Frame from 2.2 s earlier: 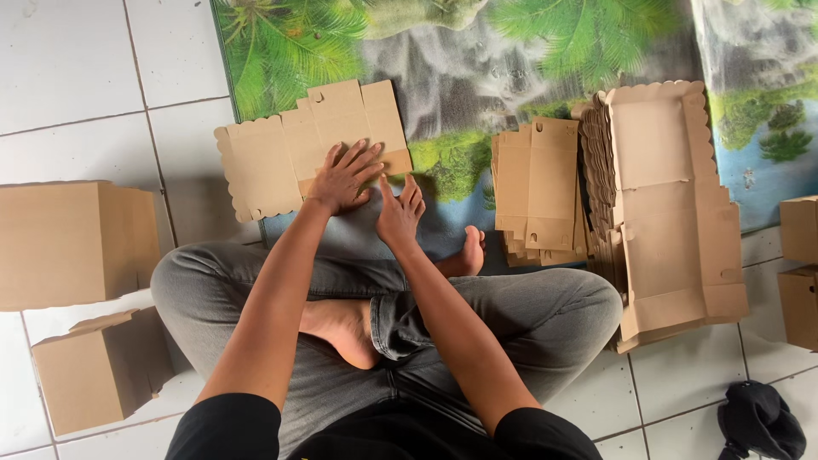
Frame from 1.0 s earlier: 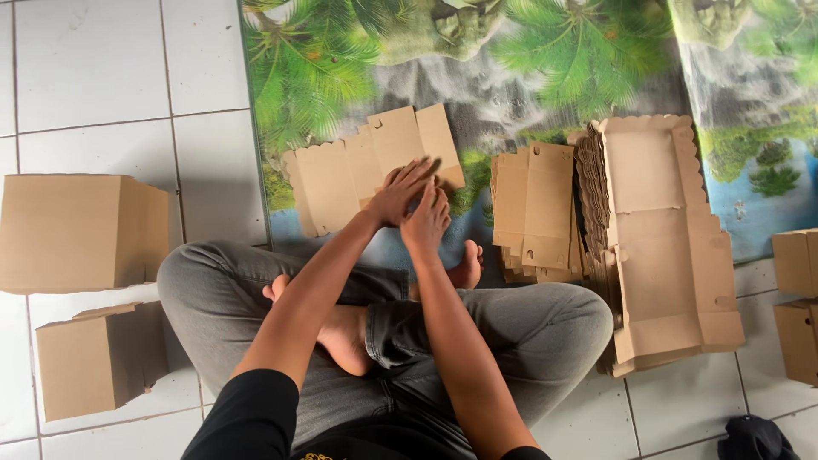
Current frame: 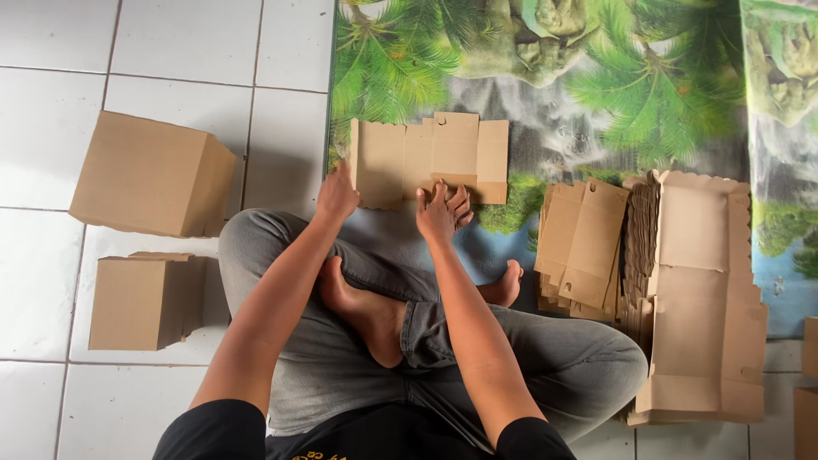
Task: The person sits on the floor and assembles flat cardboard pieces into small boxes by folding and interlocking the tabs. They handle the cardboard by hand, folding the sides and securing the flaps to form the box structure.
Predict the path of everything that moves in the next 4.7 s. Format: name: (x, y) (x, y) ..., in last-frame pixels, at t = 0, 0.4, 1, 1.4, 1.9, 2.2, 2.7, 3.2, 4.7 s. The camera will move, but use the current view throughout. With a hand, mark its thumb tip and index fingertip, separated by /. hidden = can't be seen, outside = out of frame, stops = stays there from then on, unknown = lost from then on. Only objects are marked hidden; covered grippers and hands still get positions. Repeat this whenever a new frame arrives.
left hand: (356, 191)/(345, 166) (377, 205)/(363, 177) (377, 231)/(365, 196) (380, 246)/(367, 196) (376, 245)/(368, 205) (376, 257)/(364, 211) (375, 249)/(364, 224) (370, 251)/(363, 212) (376, 250)/(362, 212)
right hand: (421, 182)/(446, 172) (417, 188)/(443, 178) (414, 194)/(440, 181) (398, 189)/(399, 169) (362, 192)/(355, 171) (372, 156)/(361, 137) (379, 198)/(361, 185) (373, 190)/(353, 173) (371, 197)/(355, 188)

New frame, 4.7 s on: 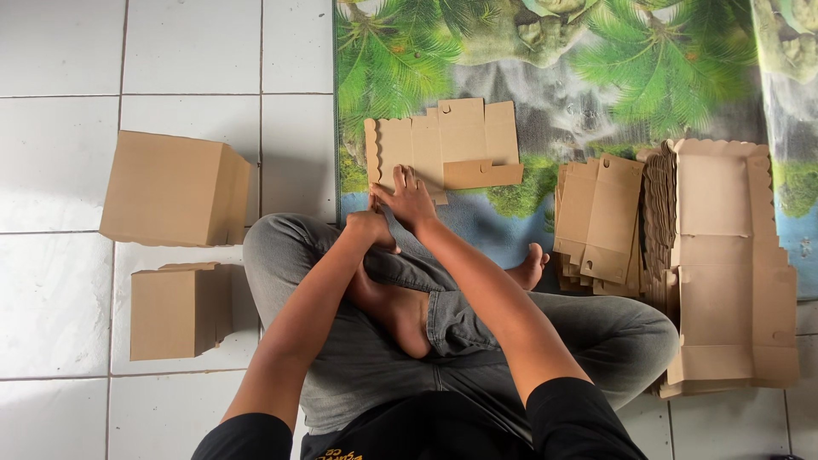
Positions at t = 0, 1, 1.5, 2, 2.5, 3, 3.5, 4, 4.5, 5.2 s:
flat brown cardboard box blank with scalloped edge: (441, 151) (441, 149) (442, 148) (441, 149) (441, 148) (440, 147) (439, 145) (441, 146) (429, 148) (404, 139)
left hand: (397, 246)/(379, 209) (404, 251)/(380, 208) (403, 256)/(380, 211) (402, 252)/(381, 209) (400, 250)/(380, 209) (405, 252)/(379, 211) (406, 244)/(380, 217) (393, 211)/(370, 189) (388, 190)/(378, 188) (441, 190)/(405, 176)
right hand: (388, 194)/(371, 187) (388, 169)/(373, 148) (393, 156)/(370, 139) (393, 196)/(372, 191) (390, 184)/(369, 175) (387, 155)/(370, 140) (398, 157)/(379, 119) (514, 190)/(525, 164) (487, 193)/(501, 172) (461, 206)/(472, 195)

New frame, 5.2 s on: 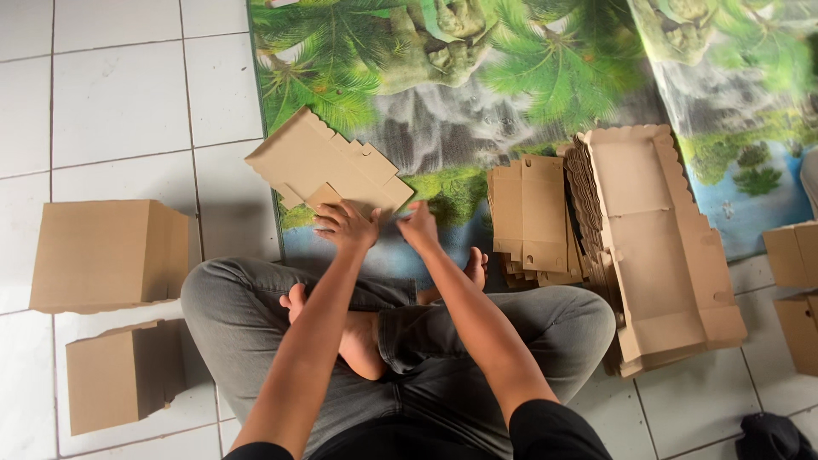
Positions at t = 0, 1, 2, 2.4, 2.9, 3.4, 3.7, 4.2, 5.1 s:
left hand: (376, 211)/(340, 203) (369, 221)/(351, 192) stops
right hand: (397, 223)/(406, 211) (397, 222)/(411, 208) (393, 249)/(386, 226) (396, 238)/(381, 204) (403, 256)/(385, 223) (401, 247)/(384, 218) (398, 246)/(384, 218) (396, 248)/(385, 219) (395, 243)/(381, 203)

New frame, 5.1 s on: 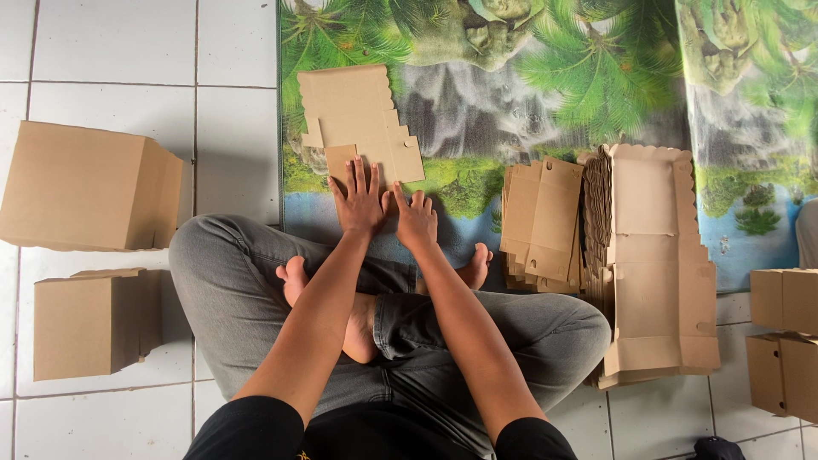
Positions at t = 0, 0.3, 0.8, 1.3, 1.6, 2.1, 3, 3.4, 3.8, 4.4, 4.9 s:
left hand: (388, 191)/(374, 166) (388, 191)/(374, 166) (389, 193)/(375, 167) (392, 200)/(381, 170) (392, 205)/(375, 168) (389, 205)/(386, 171) stops
right hand: (404, 227)/(397, 184) (405, 226)/(397, 183) (408, 218)/(401, 183) (422, 197)/(435, 171) (381, 190)/(387, 175) (387, 200)/(398, 192) (390, 185)/(396, 171) (401, 214)/(401, 198) (396, 206)/(402, 190) (392, 210)/(395, 168) (397, 195)/(394, 161)

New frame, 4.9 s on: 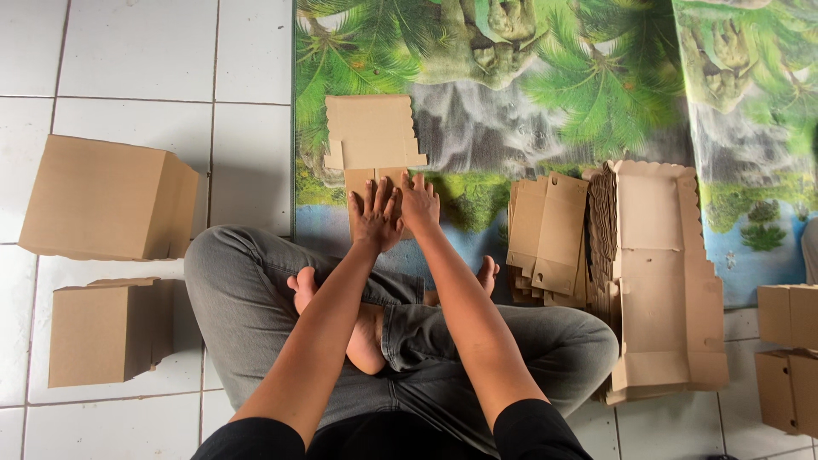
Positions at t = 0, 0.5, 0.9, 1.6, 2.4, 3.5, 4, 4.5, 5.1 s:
flat brown cardboard box blank with scalloped edge: (374, 167) (373, 175) (374, 175) (381, 184) stops
right hand: (408, 208)/(406, 175) (418, 240)/(409, 215) (400, 225)/(406, 185) (426, 205)/(443, 170) (415, 212)/(410, 187) (407, 233)/(409, 189) (411, 213)/(408, 172) (413, 202)/(408, 162) (419, 237)/(411, 198)

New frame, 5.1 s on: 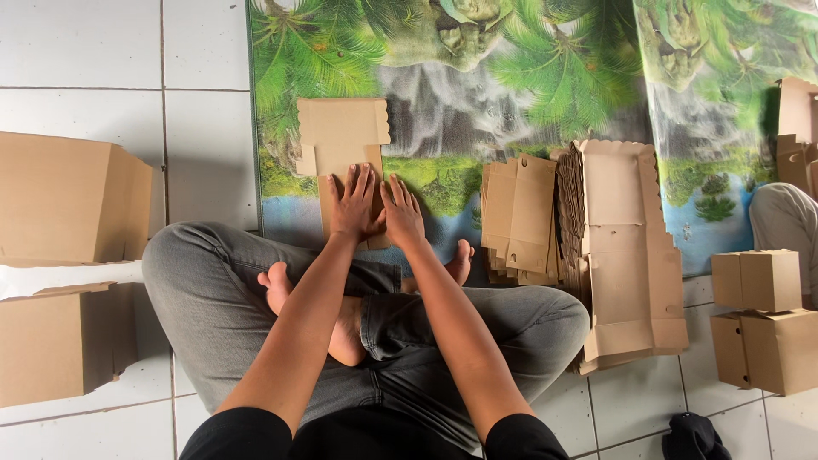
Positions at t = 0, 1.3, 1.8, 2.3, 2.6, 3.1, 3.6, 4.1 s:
right hand: (392, 223)/(381, 183) (378, 223)/(379, 183) (393, 218)/(384, 190) (384, 166)/(380, 137) (390, 195)/(380, 164) (404, 251)/(392, 222) (403, 259)/(389, 233) (402, 241)/(390, 218)

